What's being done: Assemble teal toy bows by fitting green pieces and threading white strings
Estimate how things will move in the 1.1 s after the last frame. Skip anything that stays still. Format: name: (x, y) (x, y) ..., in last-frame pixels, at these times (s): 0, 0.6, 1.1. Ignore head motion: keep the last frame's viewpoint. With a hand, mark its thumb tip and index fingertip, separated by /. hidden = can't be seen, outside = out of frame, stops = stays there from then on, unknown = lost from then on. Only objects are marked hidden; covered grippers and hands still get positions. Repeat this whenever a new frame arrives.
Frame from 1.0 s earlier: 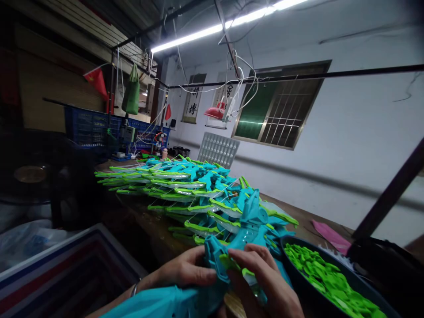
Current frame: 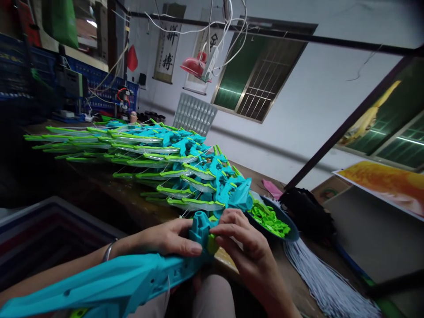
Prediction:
teal toy bow with green limbs: (193, 258) (189, 260) (193, 268)
small green plastic piece: (213, 242) (206, 245) (209, 250)
left hand: (203, 251)/(218, 235) (208, 256)/(216, 239) (209, 266)/(216, 253)
right hand: (217, 235)/(208, 236) (209, 236)/(209, 227) (210, 252)/(209, 244)

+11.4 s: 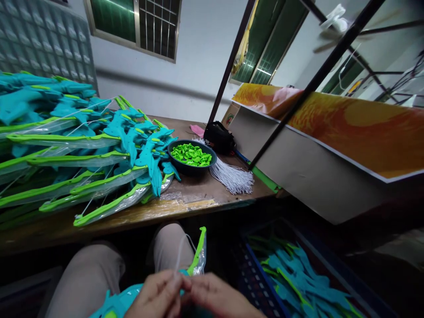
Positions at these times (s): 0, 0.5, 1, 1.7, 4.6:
teal toy bow with green limbs: (129, 302) (129, 302) (158, 293) (197, 279) hidden
white string: (180, 258) (235, 255) (237, 270) (231, 291) hidden
right hand: (190, 290)/(179, 300) (234, 221)/(227, 219) (217, 232)/(213, 235) (213, 224)/(210, 229) unknown

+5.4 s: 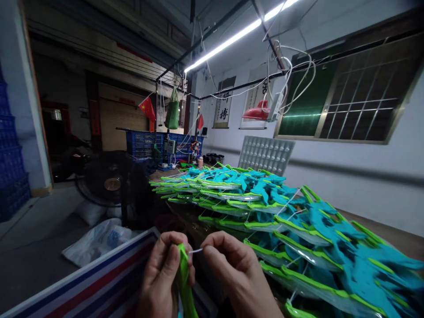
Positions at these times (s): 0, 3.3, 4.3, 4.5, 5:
teal toy bow with green limbs: (186, 290) (191, 274) (189, 258) (188, 259) (188, 277)
white string: (196, 252) (204, 248) hidden hidden (203, 270)
left hand: (178, 244)/(180, 244) (202, 247)/(200, 253) (207, 250)/(200, 257) (205, 253)/(198, 258) (198, 251)/(198, 253)
right hand: (199, 244)/(201, 259) (205, 247)/(207, 252) (209, 248)/(205, 261) (209, 248)/(205, 261) (209, 256)/(201, 259)

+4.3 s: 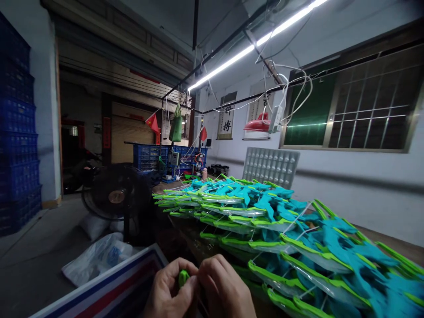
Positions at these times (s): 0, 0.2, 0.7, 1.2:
teal toy bow with green limbs: (184, 281) (183, 282) (181, 304) outside
white string: hidden hidden (197, 297) (202, 283)
left hand: (203, 272)/(196, 281) (201, 276)/(194, 282) (193, 273)/(194, 276) (197, 280)/(194, 286)
right hand: (205, 270)/(201, 285) (204, 270)/(201, 285) (205, 279)/(195, 283) (209, 280)/(205, 293)

